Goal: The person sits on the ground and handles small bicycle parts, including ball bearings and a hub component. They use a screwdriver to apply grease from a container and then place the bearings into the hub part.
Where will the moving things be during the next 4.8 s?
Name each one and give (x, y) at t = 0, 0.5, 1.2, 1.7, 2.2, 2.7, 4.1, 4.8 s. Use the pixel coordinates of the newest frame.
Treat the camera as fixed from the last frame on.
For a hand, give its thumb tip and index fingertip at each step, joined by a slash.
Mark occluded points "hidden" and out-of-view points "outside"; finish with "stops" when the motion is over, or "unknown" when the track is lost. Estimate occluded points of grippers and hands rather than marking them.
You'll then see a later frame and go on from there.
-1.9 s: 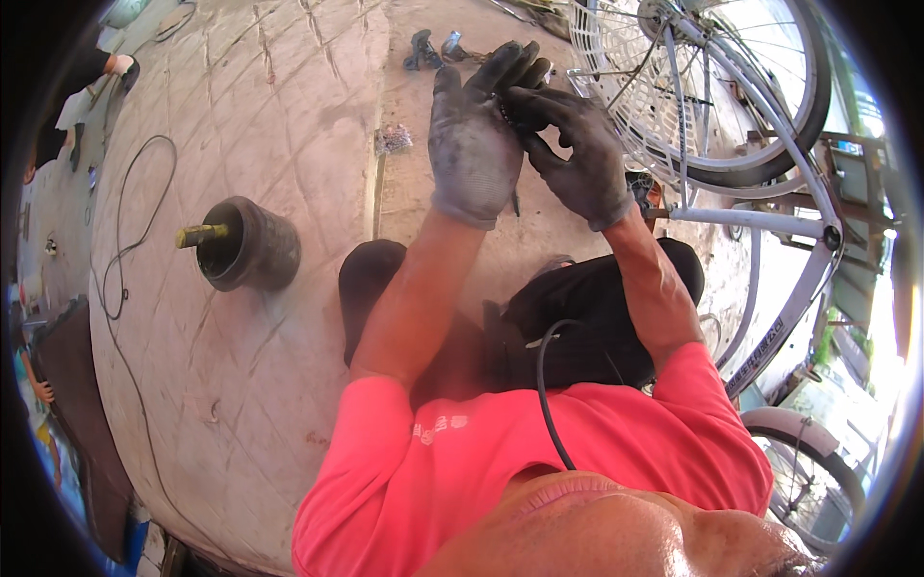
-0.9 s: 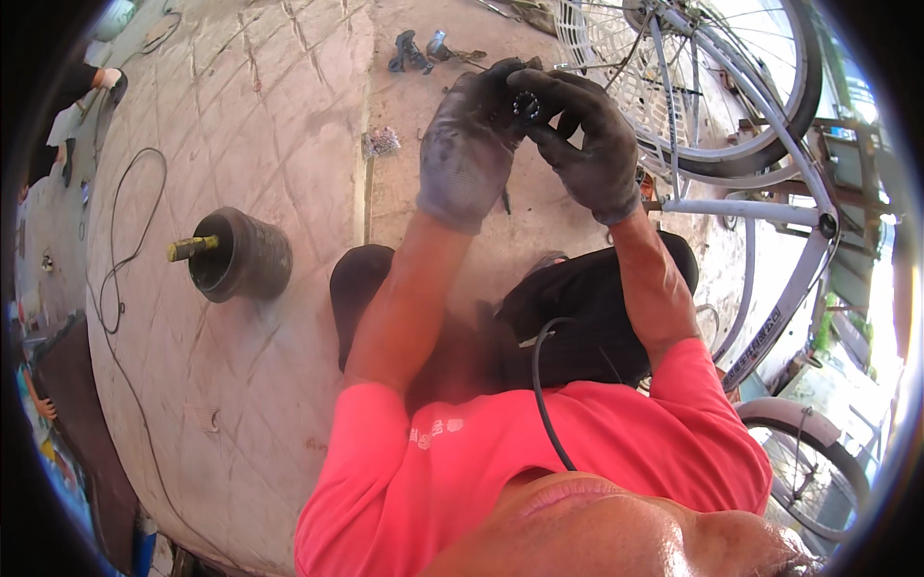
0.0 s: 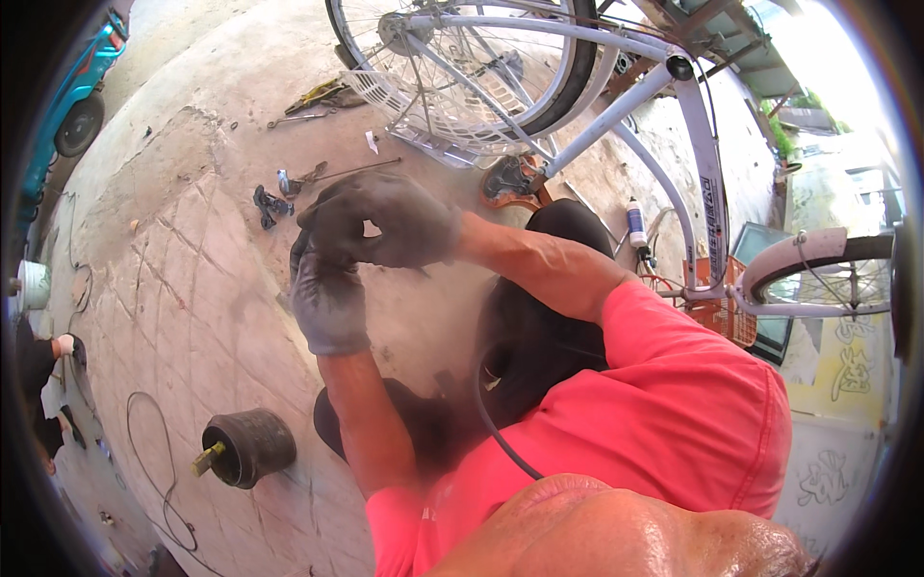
black round bearing cup: (320, 240) (318, 247) (321, 247) (320, 233) (318, 234) (322, 235) (325, 219) (337, 212)
left hand: (304, 250)/(309, 219) (251, 264)/(282, 202) (242, 269)/(271, 202) (250, 268)/(287, 193) (265, 257)/(288, 194) (307, 244)/(309, 216) (306, 238)/(305, 206) (313, 236)/(317, 208)
right hand: (342, 249)/(307, 225) (342, 248)/(298, 229) (344, 254)/(300, 235) (342, 243)/(303, 217) (335, 244)/(309, 219) (334, 241)/(310, 216) (340, 238)/(315, 206) (348, 227)/(317, 186)

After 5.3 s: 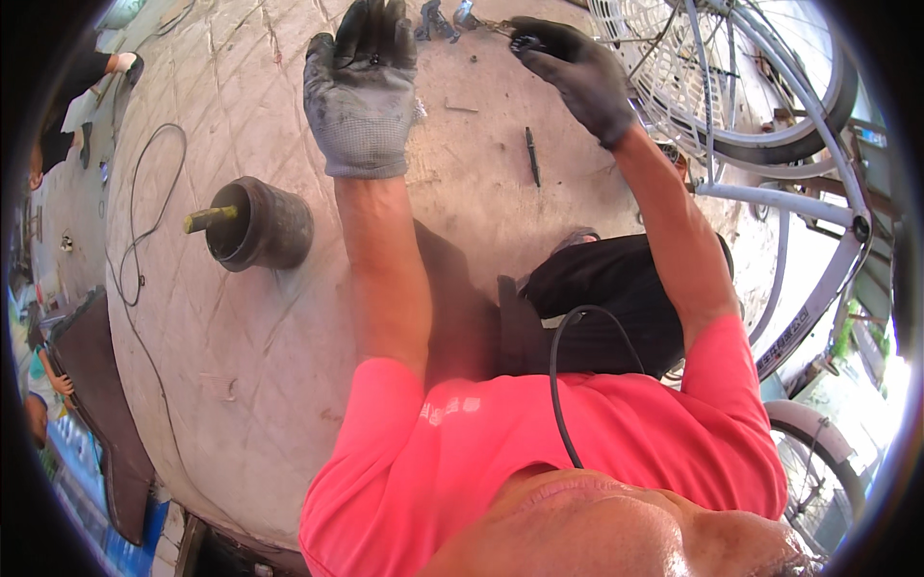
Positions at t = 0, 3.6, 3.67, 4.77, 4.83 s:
black round bearing cup: (525, 45) (462, 111) stops
clear plastic bag of ball bearings: (419, 110) (397, 118) (396, 119) (476, 76) (488, 69)
loose steel ball bearings: (374, 61) (376, 89) (375, 90) hidden hidden
left hand: (321, 37)/(360, 0) (314, 78)/(357, 44) (314, 79)/(357, 45) (349, 71)/(388, 45) (368, 62)/(408, 40)
right hand: (527, 54)/(519, 24) (404, 121)/(397, 117) (405, 120)/(399, 118) (479, 70)/(473, 74) (495, 63)/(485, 64)

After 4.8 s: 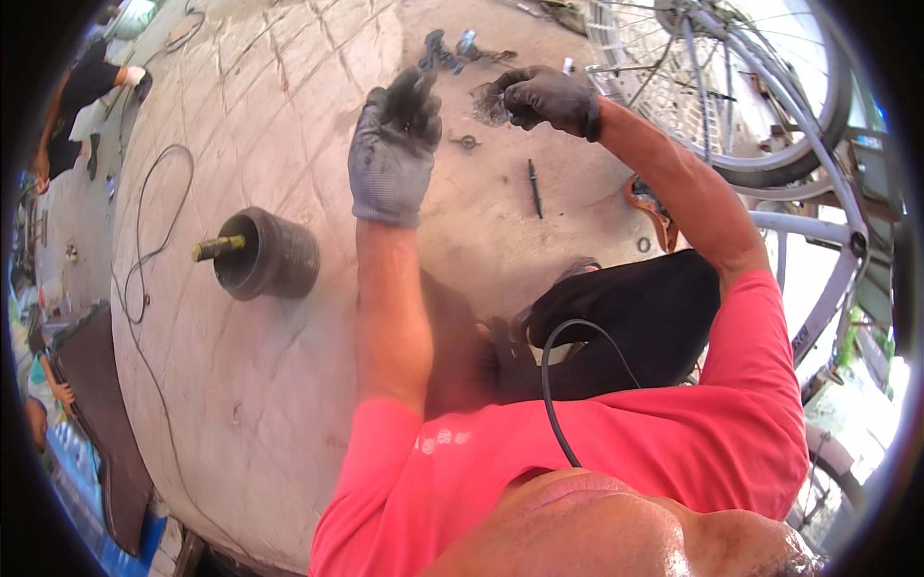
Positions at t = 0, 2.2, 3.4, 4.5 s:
clear plastic bag of ball bearings: (489, 104) (489, 135) (497, 117) (501, 134)
left hand: (373, 99)/(411, 76) (451, 97)/(483, 87) (433, 107)/(451, 101) (417, 103)/(452, 109)
right hand: (497, 99)/(487, 100) (488, 120)/(472, 131) (500, 129)/(479, 117) (513, 108)/(471, 139)

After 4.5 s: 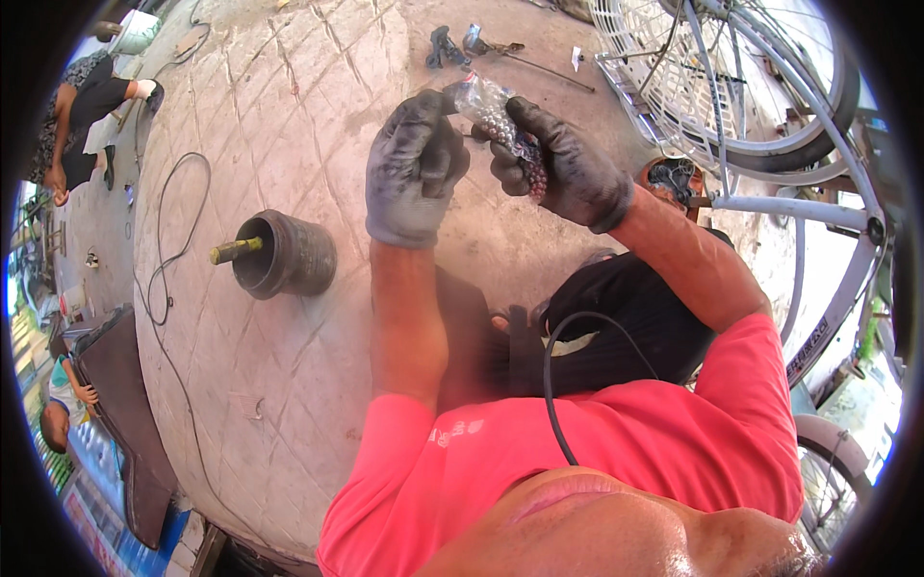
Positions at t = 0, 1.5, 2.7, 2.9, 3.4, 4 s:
clear plastic bag of ball bearings: (501, 127) (525, 152) (522, 154) (513, 152) (516, 150) (520, 119)
left hand: (414, 102)/(450, 106) (449, 109)/(464, 106) (390, 97)/(447, 89) (368, 104)/(416, 73) (388, 97)/(449, 82) (403, 91)/(470, 83)
right hand: (513, 100)/(474, 133) (536, 98)/(476, 178) (517, 127)/(488, 183) (510, 129)/(485, 170) (517, 119)/(492, 166) (524, 111)/(493, 184)

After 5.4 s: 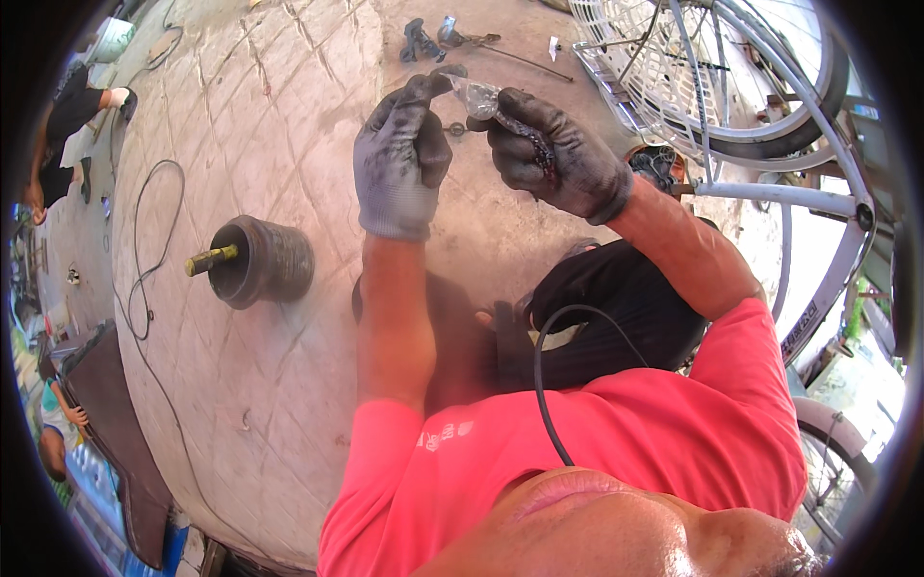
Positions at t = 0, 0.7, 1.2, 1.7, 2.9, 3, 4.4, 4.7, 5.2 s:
clear plastic bag of ball bearings: (494, 110) (501, 102) (482, 111) (488, 118) (501, 118) (500, 117) (529, 99) (500, 140) (480, 185)
left hand: (413, 92)/(444, 82) (440, 104)/(449, 106) (410, 110)/(434, 105) (407, 95)/(444, 110) (346, 99)/(411, 69) (331, 101)/(394, 64) (397, 98)/(417, 70) (399, 76)/(421, 48) (418, 75)/(430, 55)
right hand: (501, 91)/(474, 126) (509, 97)/(486, 115) (501, 112)/(481, 137) (508, 101)/(478, 134) (518, 98)/(503, 140) (519, 94)/(505, 142) (538, 76)/(524, 108) (502, 103)/(462, 132) (471, 153)/(443, 209)

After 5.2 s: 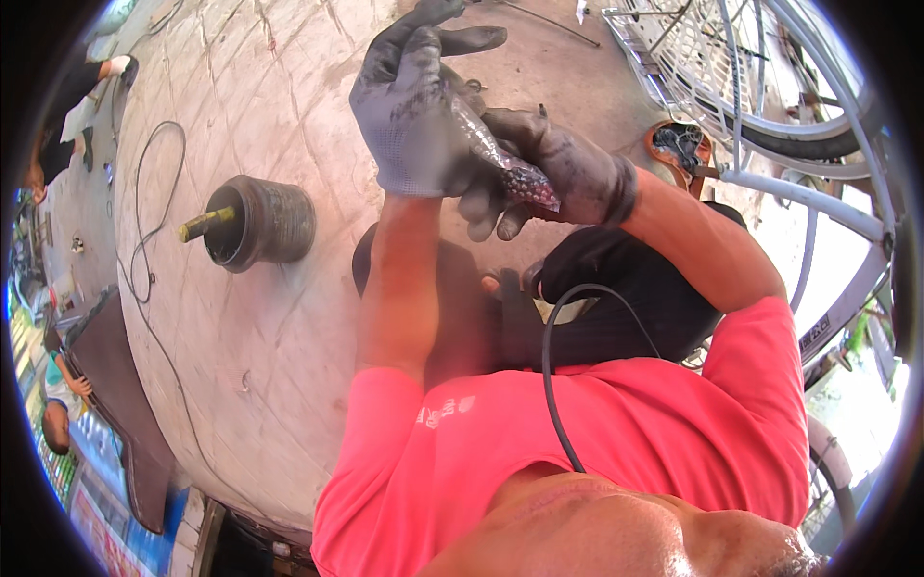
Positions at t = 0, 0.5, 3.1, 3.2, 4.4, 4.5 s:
clear plastic bag of ball bearings: (494, 150) (487, 141) (513, 81) (515, 76) (521, 61) (520, 61)
left hand: (427, 25)/(443, 5) (433, 40)/(460, 17) (380, 62)/(439, 48) (404, 65)/(459, 51) (421, 69)/(450, 39) (423, 67)/(451, 40)
right hand: (486, 114)/(451, 173) (489, 120)/(462, 149) (520, 78)/(491, 106) (523, 71)/(494, 105) (534, 55)/(501, 86) (533, 53)/(501, 85)

